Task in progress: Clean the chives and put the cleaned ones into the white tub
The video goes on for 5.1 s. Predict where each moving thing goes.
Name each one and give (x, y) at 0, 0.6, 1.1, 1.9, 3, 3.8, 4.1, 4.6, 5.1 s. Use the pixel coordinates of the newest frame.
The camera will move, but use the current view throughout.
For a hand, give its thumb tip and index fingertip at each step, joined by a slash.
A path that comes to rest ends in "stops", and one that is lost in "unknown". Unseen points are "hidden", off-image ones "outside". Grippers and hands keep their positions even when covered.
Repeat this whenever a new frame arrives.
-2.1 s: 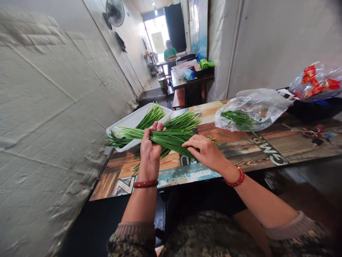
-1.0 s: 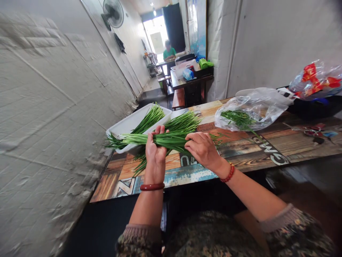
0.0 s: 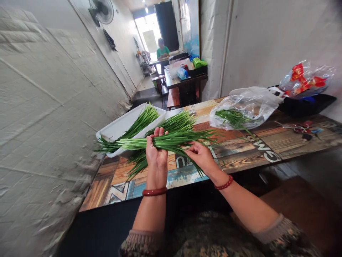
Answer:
bunch of green chives: (163, 143) (166, 144) (165, 145) (169, 145) (168, 148) (180, 144) (178, 146) (191, 146) (185, 151)
left hand: (148, 137)/(152, 137) (152, 139)/(156, 138) (152, 138)/(155, 140) (156, 137)/(160, 139) (154, 136)/(158, 142) (156, 133)/(162, 133) (161, 136)/(172, 132) (144, 137)/(152, 136) (162, 141)/(178, 137)
right hand: (183, 150)/(183, 147) (187, 149)/(186, 152) (207, 141)/(207, 144) (193, 141)/(192, 141) (207, 131)/(205, 136) (190, 156)/(186, 154) (184, 159)/(182, 158) (189, 149)/(185, 149) (184, 157)/(183, 159)

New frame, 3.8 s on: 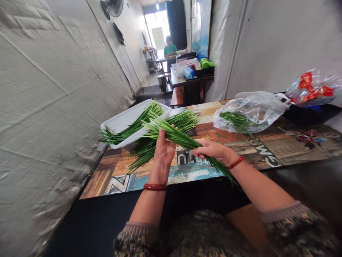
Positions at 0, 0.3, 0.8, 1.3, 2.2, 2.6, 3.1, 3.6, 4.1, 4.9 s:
bunch of green chives: (184, 141) (183, 142) (195, 144) (189, 148) (161, 142) (161, 141) (161, 142) (156, 135) (124, 72) (133, 125)
left hand: (162, 128)/(167, 128) (167, 131)/(177, 129) (149, 131)/(156, 131) (168, 136)/(183, 134) (143, 136)/(146, 137) (145, 136)/(147, 136) (145, 135)/(147, 136) (137, 119)/(141, 125) (137, 76)/(134, 78) (154, 115)/(155, 112)
right hand: (193, 153)/(189, 151) (188, 155)/(186, 155) (192, 146)/(188, 146) (188, 153)/(186, 156) (232, 123)/(226, 128) (210, 142)/(207, 134) (215, 145)/(211, 146) (209, 139)/(204, 137) (203, 139)/(200, 138) (202, 139)/(200, 137)

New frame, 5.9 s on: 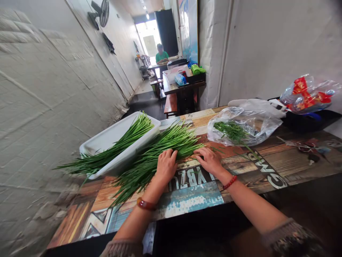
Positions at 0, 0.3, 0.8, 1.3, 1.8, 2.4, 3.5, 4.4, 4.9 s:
bunch of green chives: hidden hidden hidden hidden (170, 163) (169, 166) (184, 128) (173, 118) (175, 118)
left hand: (176, 163)/(178, 152) (178, 163)/(179, 150) (171, 156)/(177, 150) (170, 152)/(171, 148) (184, 160)/(184, 162) (188, 169)/(187, 155) (196, 174)/(198, 167) (199, 145)/(202, 132) (201, 143)/(199, 134)
right hand: (197, 156)/(194, 154) (201, 150)/(199, 152) (200, 143)/(196, 140) (193, 149)/(191, 150) (200, 139)/(195, 138) (197, 141)/(195, 144) (195, 145)/(195, 144) (189, 157)/(192, 158) (188, 161)/(187, 156)

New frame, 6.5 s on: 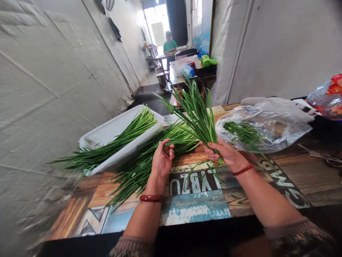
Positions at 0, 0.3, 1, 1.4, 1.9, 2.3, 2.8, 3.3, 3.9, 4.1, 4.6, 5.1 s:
bunch of green chives: (202, 123) (223, 109) (225, 109) (182, 136) (156, 158) (118, 162) (139, 176) (139, 178) (150, 191) (151, 199) (147, 211) (147, 184)
left hand: (162, 140)/(168, 140) (161, 142)/(166, 143) (179, 153)/(175, 147) (202, 166)/(220, 152) (179, 143)/(181, 140) (104, 148)/(95, 147) (125, 165)/(119, 167) (127, 165)/(121, 169) (133, 175)/(130, 178) (138, 181)/(137, 182) (150, 194)/(151, 194) (128, 172)/(125, 182)
right hand: (208, 145)/(204, 146) (222, 134)/(217, 135) (221, 135)/(219, 138) (195, 177)/(201, 176) (224, 170)/(199, 177) (236, 165)/(220, 162) (229, 177)/(221, 171) (199, 201)/(193, 190) (219, 184)/(211, 180) (225, 173)/(215, 161) (156, 193)/(160, 189) (220, 154)/(211, 145)

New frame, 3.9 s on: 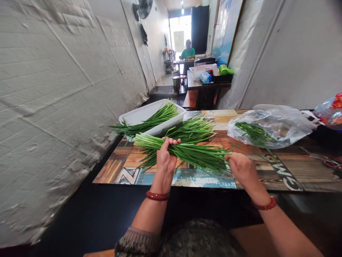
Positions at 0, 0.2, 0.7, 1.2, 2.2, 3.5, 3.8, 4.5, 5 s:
bunch of green chives: (181, 151) (183, 154) (183, 156) (174, 151) (173, 149) (150, 111) (149, 117) hidden hidden
left hand: (170, 138)/(168, 140) (176, 140)/(174, 142) (187, 146)/(186, 148) (162, 139)/(161, 144) (159, 137)/(159, 141) (170, 106)/(164, 102) (169, 112)/(165, 109) (195, 134)/(195, 133) (194, 139)/(194, 138)
right hand: (230, 158)/(223, 157) (237, 147)/(230, 139) (188, 149)/(188, 150) (234, 135)/(227, 129) (239, 141)/(234, 133) (213, 145)/(209, 141) (212, 145)/(209, 141) (215, 141)/(212, 139) (219, 140)/(214, 138)

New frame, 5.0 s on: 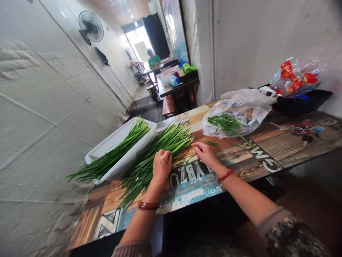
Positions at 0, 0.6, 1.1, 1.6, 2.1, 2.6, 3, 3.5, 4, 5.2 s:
bunch of green chives: hidden hidden (161, 171) (161, 171) (161, 171) (161, 172) (162, 177) (164, 175) (188, 108) (162, 136)
left hand: (170, 156)/(171, 154) (176, 164)/(175, 156) (179, 165)/(179, 160) (184, 166)/(176, 150) (181, 165)/(178, 153) (180, 166)/(179, 155) (176, 170)/(179, 164) (176, 171)/(180, 165) (152, 162)/(149, 156) (188, 156)/(184, 143)
right hand: (194, 147)/(191, 146) (196, 146)/(193, 145) (197, 146)/(193, 145) (199, 144)/(197, 139) (200, 142)/(198, 139) (199, 143)/(198, 139) (197, 145)/(196, 139) (186, 168)/(173, 157) (198, 136)/(201, 136) (173, 156)/(170, 156)

